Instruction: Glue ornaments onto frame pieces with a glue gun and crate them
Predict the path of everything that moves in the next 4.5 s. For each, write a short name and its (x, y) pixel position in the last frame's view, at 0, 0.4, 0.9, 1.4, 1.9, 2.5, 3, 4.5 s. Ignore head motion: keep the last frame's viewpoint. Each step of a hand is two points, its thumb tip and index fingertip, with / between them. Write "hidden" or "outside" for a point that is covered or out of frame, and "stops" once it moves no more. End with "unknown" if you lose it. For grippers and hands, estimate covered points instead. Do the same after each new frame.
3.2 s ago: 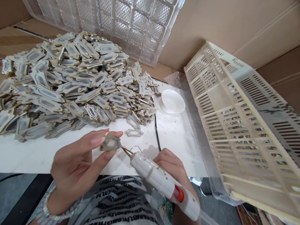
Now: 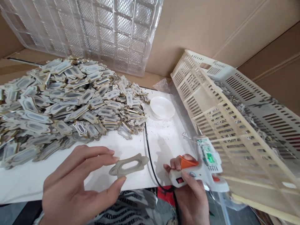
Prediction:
white hot glue gun: (206, 167) (190, 163) (175, 155) (173, 150) (168, 171) (161, 194) (159, 191) (161, 190)
ornate oblong frame piece: (129, 166) (137, 181) (133, 188) (140, 186) (111, 152) (114, 156) (114, 160) (113, 162)
left hand: (117, 171)/(117, 162) (125, 181)/(123, 175) (136, 196)/(133, 179) (137, 186)/(142, 188) (110, 152)/(112, 135) (112, 152)/(116, 135) (111, 153)/(117, 137) (114, 155)/(120, 140)
right hand: (182, 168)/(184, 162) (159, 169)/(156, 149) (144, 166)/(147, 157) (146, 162)/(149, 152) unknown

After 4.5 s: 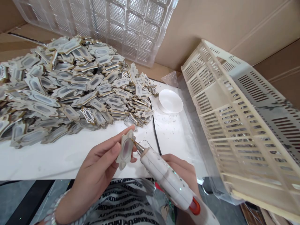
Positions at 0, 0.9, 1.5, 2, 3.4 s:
white hot glue gun: (168, 180) (193, 172) (184, 186) (181, 188) (157, 192)
ornate oblong frame piece: (126, 149) (119, 153) (107, 143) (104, 139) (117, 148)
left hand: (128, 142)/(131, 129) (126, 139)/(128, 129) (91, 127)/(108, 119) (98, 126)/(106, 113) (116, 138)/(115, 119)
right hand: (154, 175)/(152, 181) (169, 163)/(170, 173) (170, 175)/(165, 182) (166, 180)/(159, 184) (154, 181)/(149, 190)

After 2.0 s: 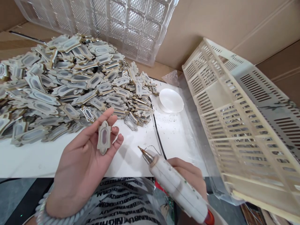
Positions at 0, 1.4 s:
white hot glue gun: (180, 187) (157, 191)
ornate oblong frame piece: (104, 137) (116, 147)
left hand: (97, 125)/(106, 112) (115, 136)/(115, 117)
right hand: (166, 179)/(159, 183) (153, 181)/(149, 189)

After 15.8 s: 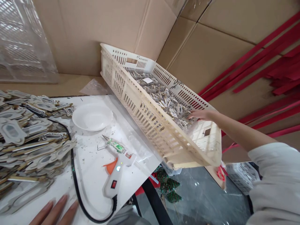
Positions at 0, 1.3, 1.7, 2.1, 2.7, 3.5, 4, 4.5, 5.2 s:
handful of ornate frame pieces: hidden outside outside outside outside outside (79, 223) outside outside

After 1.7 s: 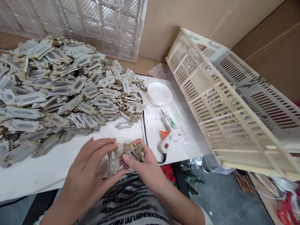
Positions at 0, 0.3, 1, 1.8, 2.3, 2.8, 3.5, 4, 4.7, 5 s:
handful of ornate frame pieces: (129, 155) (133, 149) (141, 148) (144, 149) (145, 149) (145, 152) (133, 152) (133, 152) (122, 154) (108, 162)
left hand: (120, 162)/(118, 144) (123, 157)/(117, 136) (131, 151)/(131, 140) (139, 158)/(135, 146) (131, 151)/(134, 141) (130, 159)/(135, 148) (129, 164)/(134, 152) (128, 164)/(135, 155) (71, 168)/(79, 156) (72, 167)/(76, 153)
right hand: (120, 156)/(128, 151) (122, 153)/(132, 145) (131, 147)/(132, 141) (141, 143)/(136, 133) (145, 146)/(140, 134) (142, 147)/(136, 138) (142, 153)/(136, 135) (144, 142)/(140, 138) (128, 134)/(124, 130) (109, 157)/(105, 149)

